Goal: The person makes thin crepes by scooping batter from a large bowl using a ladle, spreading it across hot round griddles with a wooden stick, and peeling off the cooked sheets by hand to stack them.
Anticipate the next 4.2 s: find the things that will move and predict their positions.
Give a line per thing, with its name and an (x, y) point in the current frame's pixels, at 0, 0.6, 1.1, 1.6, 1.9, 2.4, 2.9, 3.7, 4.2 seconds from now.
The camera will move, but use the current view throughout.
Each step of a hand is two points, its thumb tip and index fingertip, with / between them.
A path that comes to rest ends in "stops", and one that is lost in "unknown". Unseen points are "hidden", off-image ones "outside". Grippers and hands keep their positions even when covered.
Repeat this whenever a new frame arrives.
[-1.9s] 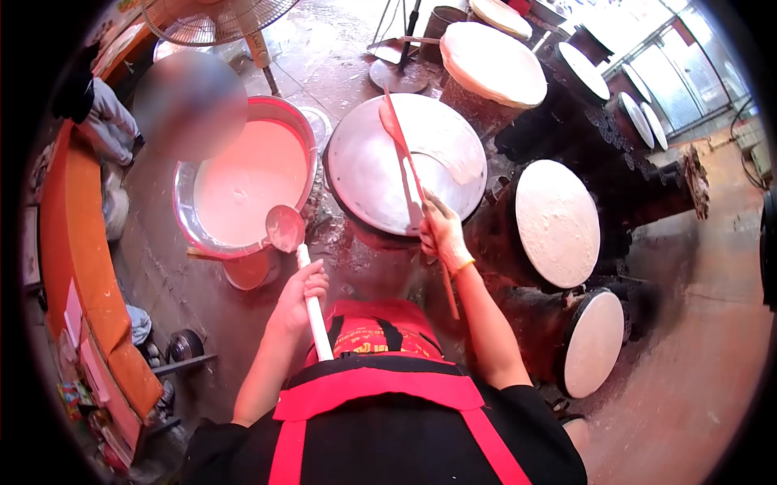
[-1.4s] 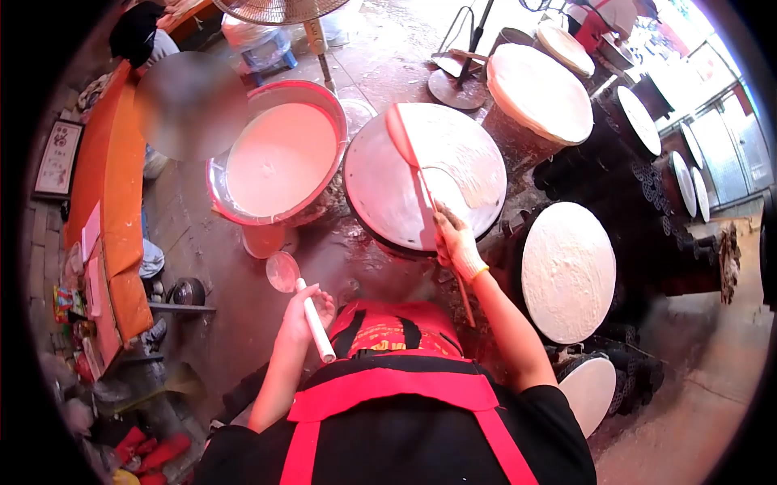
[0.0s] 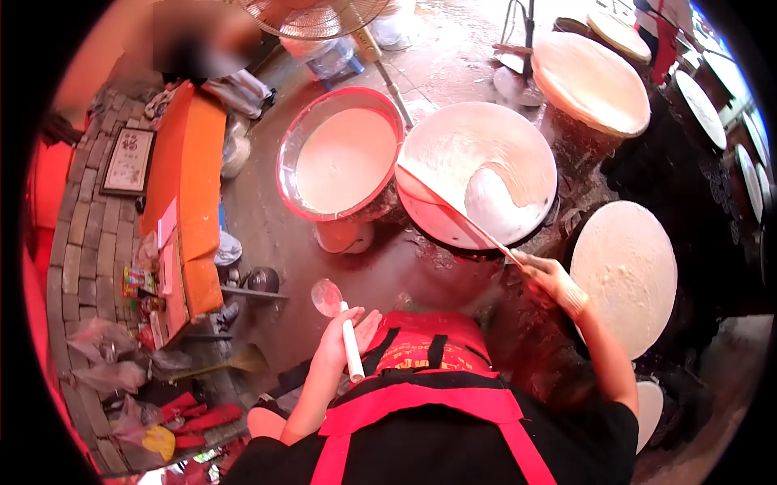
metal ladle with white handle: (344, 320) (299, 270) (256, 284) (271, 283) (282, 283) (318, 288) (340, 298) (351, 276) (390, 232)
long wooden spreading stick: (488, 239) (443, 261) (381, 190) (398, 245) (422, 264) (481, 281) (523, 234) (470, 246) (488, 282)
left hand: (357, 311)/(361, 313) (309, 271)/(317, 272) (263, 284)/(269, 280) (278, 283)/(286, 278) (292, 285)/(298, 279) (329, 290)/(336, 282) (356, 298)/(359, 294) (357, 279)/(363, 278) (401, 234)/(398, 235)
right hand: (523, 266)/(514, 250) (429, 304)/(431, 288) (376, 189)/(377, 186) (406, 238)/(413, 233) (416, 278)/(430, 269) (480, 294)/(486, 283) (523, 241)/(526, 229) (464, 263)/(476, 251) (480, 301)/(493, 287)

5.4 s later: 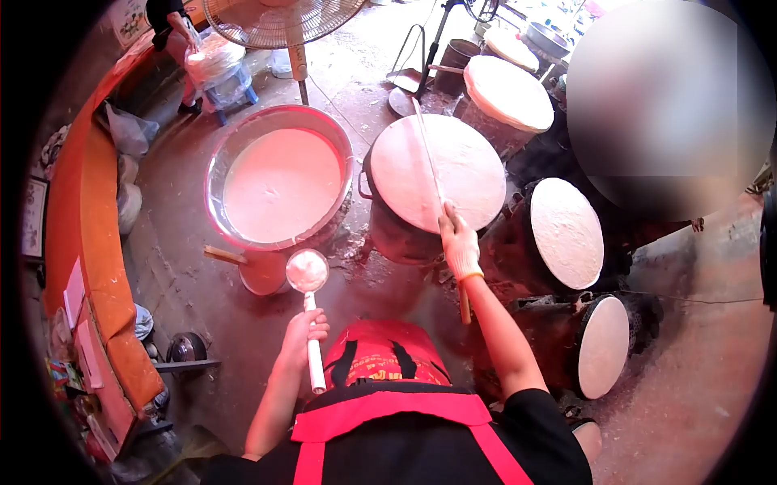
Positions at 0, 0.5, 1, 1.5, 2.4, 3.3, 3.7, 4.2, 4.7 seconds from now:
metal ladle with white handle: (311, 313) (361, 298) (548, 380) (604, 409) (580, 466) (519, 475) (394, 328) (278, 188) (307, 162)
long wooden spreading stick: (442, 206) (491, 262) (586, 424) (598, 426) hidden outside (539, 375) (335, 189) (342, 182)
thin round cooked crepe: (586, 440) (586, 440) (586, 440) (573, 465) hidden outside stops
left hand: (320, 310)/(317, 312) (371, 298)/(368, 298) (551, 376)/(553, 380) (604, 409)/(603, 413) (584, 464)/(582, 467) (526, 472)/(520, 477) (398, 315)/(408, 331) (279, 190)/(278, 186) (309, 158)/(312, 158)
right hand: (443, 217)/(448, 204) (479, 294)/(483, 282) (573, 437)/(571, 440) (584, 437)/(586, 442) unknown

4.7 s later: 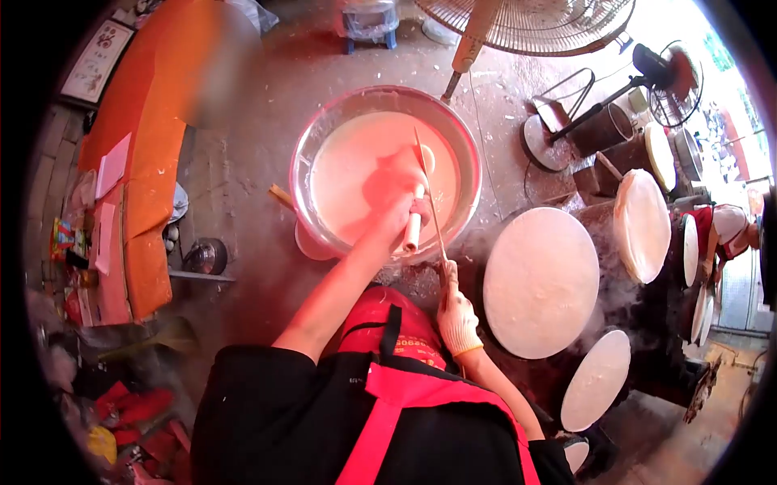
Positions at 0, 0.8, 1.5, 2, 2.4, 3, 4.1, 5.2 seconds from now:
metal ladle with white handle: (415, 196) (335, 134) outside outside outside outside outside outside
long wooden spreading stick: (441, 242) (465, 255) outside outside outside outside outside outside
left hand: (420, 194)/(423, 193) (356, 111)/(349, 141) outside outside outside outside outside outside
right hand: (446, 296)/(456, 263) (468, 315)/(478, 280) outside outside outside outside outside outside

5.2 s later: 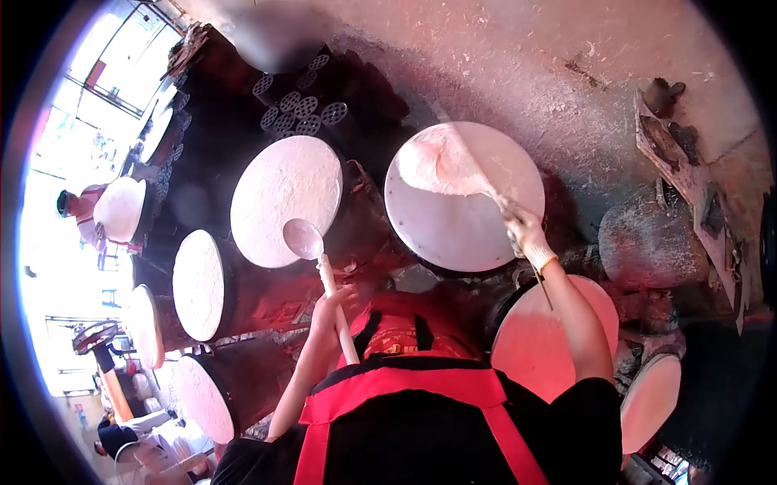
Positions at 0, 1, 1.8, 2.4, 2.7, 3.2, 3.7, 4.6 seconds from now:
metal ladle with white handle: (327, 279) (319, 280) (251, 306) (284, 313) (319, 316) (354, 314) (353, 306) (385, 249)
long wooden spreading stick: (500, 204) (456, 294) (386, 269) (444, 296) (464, 299) (487, 294) (464, 279) (434, 304)
left hand: (347, 289)/(351, 289) (332, 300)/(339, 294) (262, 324)/(268, 317) (297, 332)/(302, 323) (336, 332)/(340, 328) (356, 318)/(365, 318) (357, 314)/(362, 313) (402, 247)/(394, 251)
right hand: (505, 219)/(502, 212) (470, 337)/(468, 321) (379, 276)/(394, 267) (441, 304)/(451, 293) (462, 315)/(462, 302) (474, 293)/(484, 277) (460, 294)/(473, 283) (436, 309)/(443, 295)

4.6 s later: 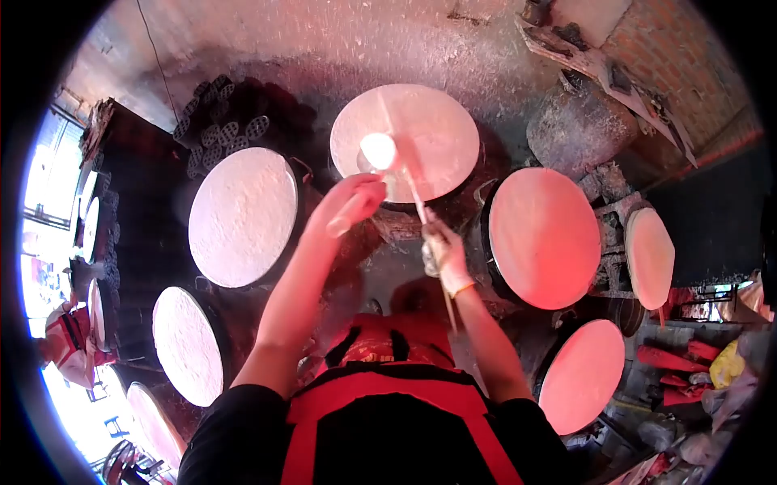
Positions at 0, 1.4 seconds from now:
metal ladle with white handle: (362, 188) (400, 343)
long wooden spreading stick: (425, 224) (501, 252)
left hand: (376, 180)/(371, 185) (399, 341)/(407, 340)
right hand: (429, 226)/(429, 215) (526, 275)/(533, 266)

